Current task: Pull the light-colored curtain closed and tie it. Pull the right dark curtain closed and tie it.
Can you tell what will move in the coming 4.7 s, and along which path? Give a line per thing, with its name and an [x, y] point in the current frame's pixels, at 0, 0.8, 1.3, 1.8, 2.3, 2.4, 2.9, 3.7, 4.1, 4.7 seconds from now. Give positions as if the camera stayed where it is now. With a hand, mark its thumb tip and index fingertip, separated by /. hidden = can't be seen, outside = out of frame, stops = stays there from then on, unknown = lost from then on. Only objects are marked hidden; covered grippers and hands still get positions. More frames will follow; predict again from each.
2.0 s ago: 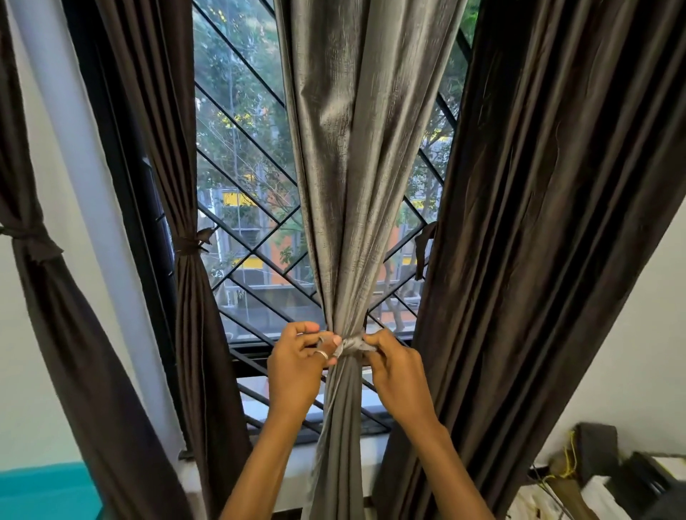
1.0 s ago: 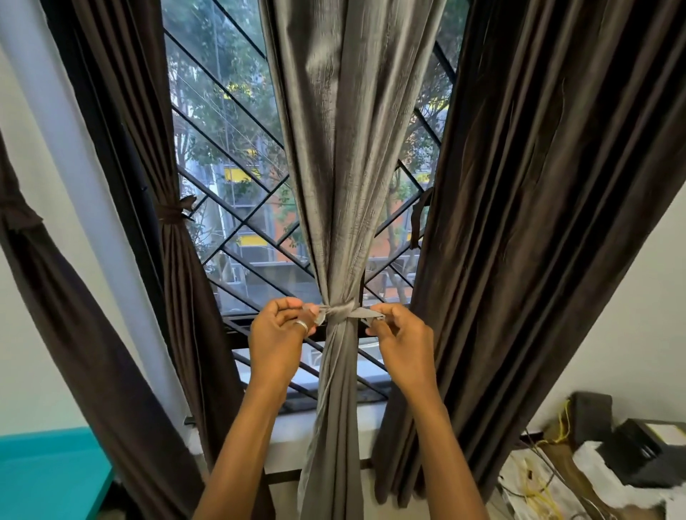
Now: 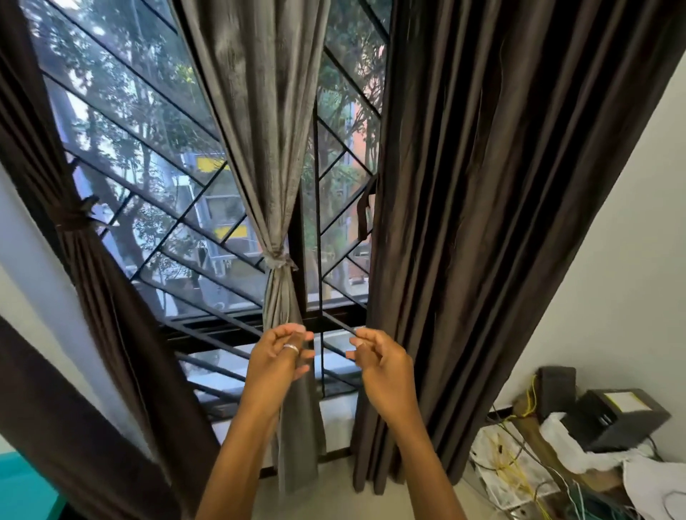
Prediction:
dark brown curtain: [429, 193] [429, 193] [429, 193] [428, 173] [425, 172] [422, 171] [412, 172] [441, 181] [435, 182] [432, 185]
left hand: [300, 330]/[303, 327] [369, 295]/[374, 294] [401, 251]/[393, 245] [404, 235]/[399, 237] [384, 236]/[384, 251] [377, 236]/[381, 252] [344, 236]/[353, 254] [418, 236]/[421, 258] [413, 233]/[410, 262] [400, 232]/[396, 262]
right hand: [361, 344]/[351, 334] [403, 304]/[398, 297] [402, 246]/[403, 234] [400, 272]/[391, 276] [434, 223]/[446, 211] [434, 221]/[441, 213] [479, 223]/[479, 230] [415, 260]/[408, 257] [412, 257]/[406, 262] [464, 225]/[478, 214]

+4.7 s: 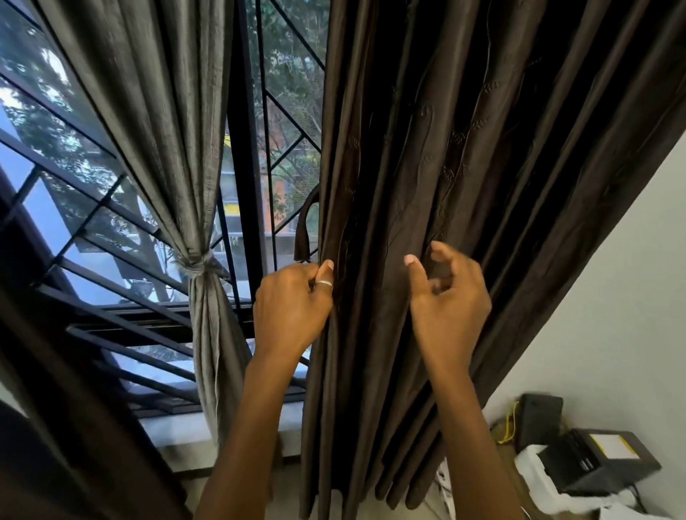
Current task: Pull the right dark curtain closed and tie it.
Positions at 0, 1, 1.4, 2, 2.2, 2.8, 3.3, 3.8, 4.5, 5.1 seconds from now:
dark brown curtain: [386, 198] [400, 202] [395, 203] [408, 193] [406, 194] [415, 174] [397, 175] [390, 177] [406, 173] [410, 158]
left hand: [327, 260]/[321, 297] [342, 258]/[334, 283] [347, 268]/[343, 253] [391, 252]/[382, 283] [383, 258]/[373, 289] [343, 251]/[330, 279] [393, 255]/[377, 281] [394, 262]/[383, 287] [403, 250]/[384, 279] [433, 286]/[437, 284]
right hand: [412, 258]/[434, 244] [355, 272]/[353, 272] [355, 280]/[351, 280] [396, 290]/[386, 294] [405, 296]/[401, 277] [517, 246]/[516, 258] [430, 277]/[428, 279] [403, 279]/[398, 282] [409, 290]/[395, 282] [430, 233]/[431, 249]

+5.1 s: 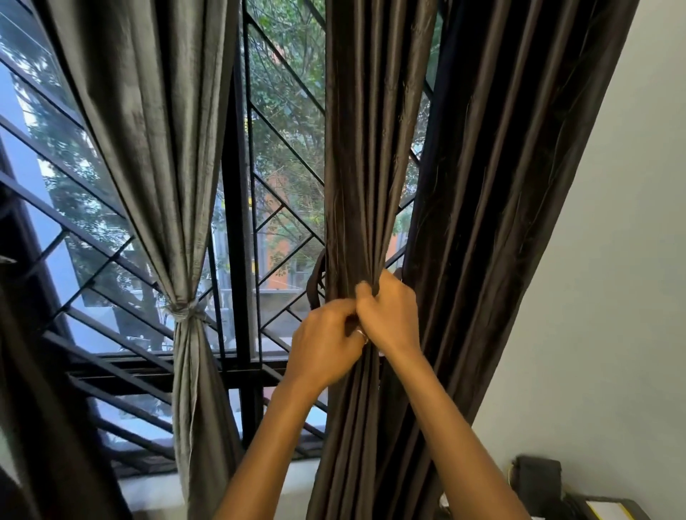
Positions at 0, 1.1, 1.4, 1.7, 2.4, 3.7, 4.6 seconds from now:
dark brown curtain: [358, 225] [356, 229] [352, 228] [355, 225] [357, 223] [360, 213] [357, 204]
brown fabric curtain tie: [315, 279] hidden hidden hidden hidden [366, 274] [352, 263]
left hand: [365, 324]/[369, 323] [352, 270]/[360, 267] [349, 272]/[358, 267] [349, 272]/[356, 260] [350, 273]/[349, 264] [360, 302]/[351, 283] [358, 267]/[335, 291]
right hand: [362, 282]/[365, 295] [353, 292]/[369, 285] [351, 298]/[367, 279] [354, 300]/[356, 276] [359, 289]/[361, 262] [366, 267]/[372, 259] [310, 321]/[335, 304]

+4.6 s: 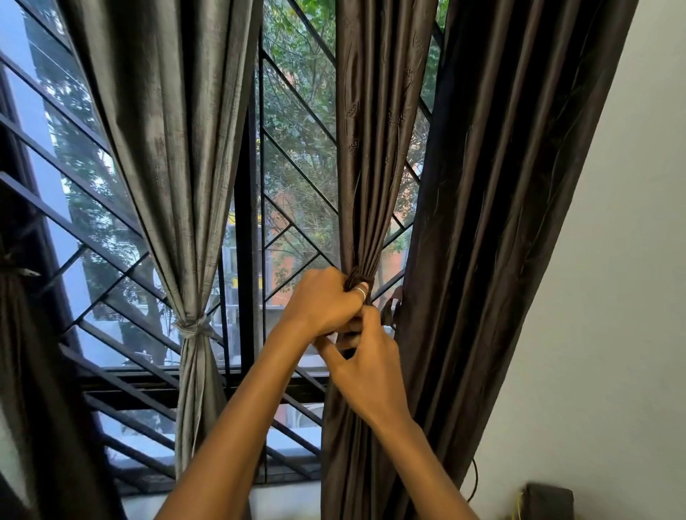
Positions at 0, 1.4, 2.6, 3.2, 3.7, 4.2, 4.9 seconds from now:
dark brown curtain: [363, 225] [344, 220] [348, 221] [351, 216] [353, 216] [356, 221] [345, 221]
brown fabric curtain tie: [358, 281] [332, 289] [347, 269] [353, 293] [357, 296] [358, 300] [343, 303]
left hand: [364, 284]/[341, 307] [325, 289]/[339, 288] [349, 287]/[338, 284] [365, 272]/[336, 297] [362, 270]/[339, 290] [354, 285]/[350, 297] [332, 297]/[335, 282]
right hand: [317, 336]/[341, 320] [339, 281]/[332, 277] [348, 256]/[352, 267] [338, 308]/[352, 278] [354, 298]/[353, 278] [373, 310]/[361, 303] [343, 313]/[346, 299]

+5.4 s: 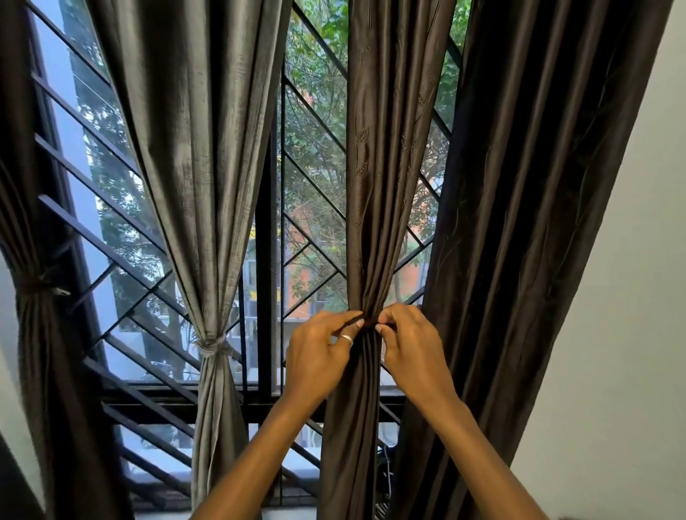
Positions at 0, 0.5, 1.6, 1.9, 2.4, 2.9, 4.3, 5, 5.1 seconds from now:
dark brown curtain: [375, 241] [375, 238] [364, 231] stops
brown fabric curtain tie: [368, 324] [368, 317] [355, 291] stops
dark brown curtain: [506, 270] [506, 270] [506, 270] [506, 270] [523, 271] [528, 277] [504, 267] [536, 277] [539, 279]
left hand: [358, 322]/[361, 308] [344, 315]/[348, 302] [369, 337]/[368, 323] [403, 358]/[406, 348] [427, 350]/[429, 345] [446, 317]/[424, 315] [387, 308]/[385, 330] [456, 327]/[448, 350] [457, 327]/[450, 351]
right hand: [383, 323]/[381, 325] [396, 318]/[392, 322] [409, 358]/[410, 355] [452, 361]/[453, 360] [451, 325]/[459, 334] [416, 351]/[412, 344] [537, 333]/[544, 347] [460, 344]/[460, 353] [460, 347]/[460, 353]

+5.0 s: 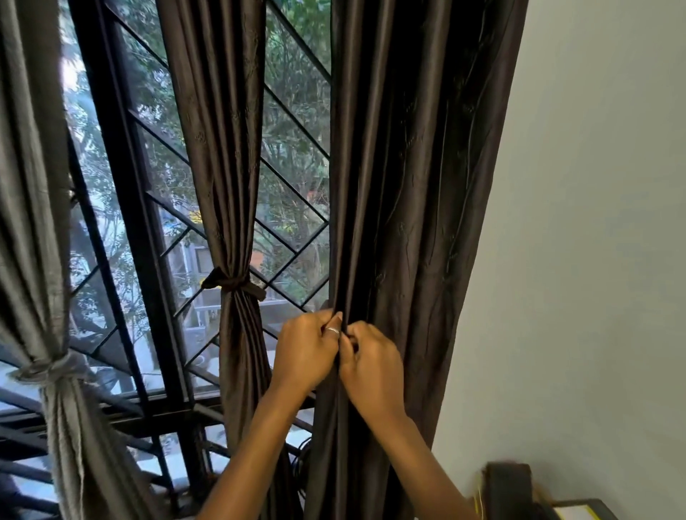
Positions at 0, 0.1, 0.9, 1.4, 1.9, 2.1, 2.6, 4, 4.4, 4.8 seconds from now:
dark brown curtain: [399, 252] [401, 254] [391, 251] [382, 247] [379, 245] [379, 243] [408, 249] [397, 247] [396, 244] [387, 248]
left hand: [339, 313]/[328, 342] [340, 313]/[328, 342] [341, 307]/[328, 337] [312, 305]/[291, 337] [297, 299]/[277, 334] [299, 302]/[280, 337] [348, 313]/[336, 345] [321, 298]/[302, 334] [301, 292]/[280, 325] [327, 303]/[306, 335]
right hand: [343, 333]/[345, 342] [345, 335]/[345, 342] [341, 345]/[338, 346] [416, 307]/[435, 303] [422, 310]/[432, 321] [416, 317]/[423, 327] [348, 331]/[352, 341] [444, 302]/[485, 291] [471, 306]/[477, 326] [432, 321]/[437, 343]

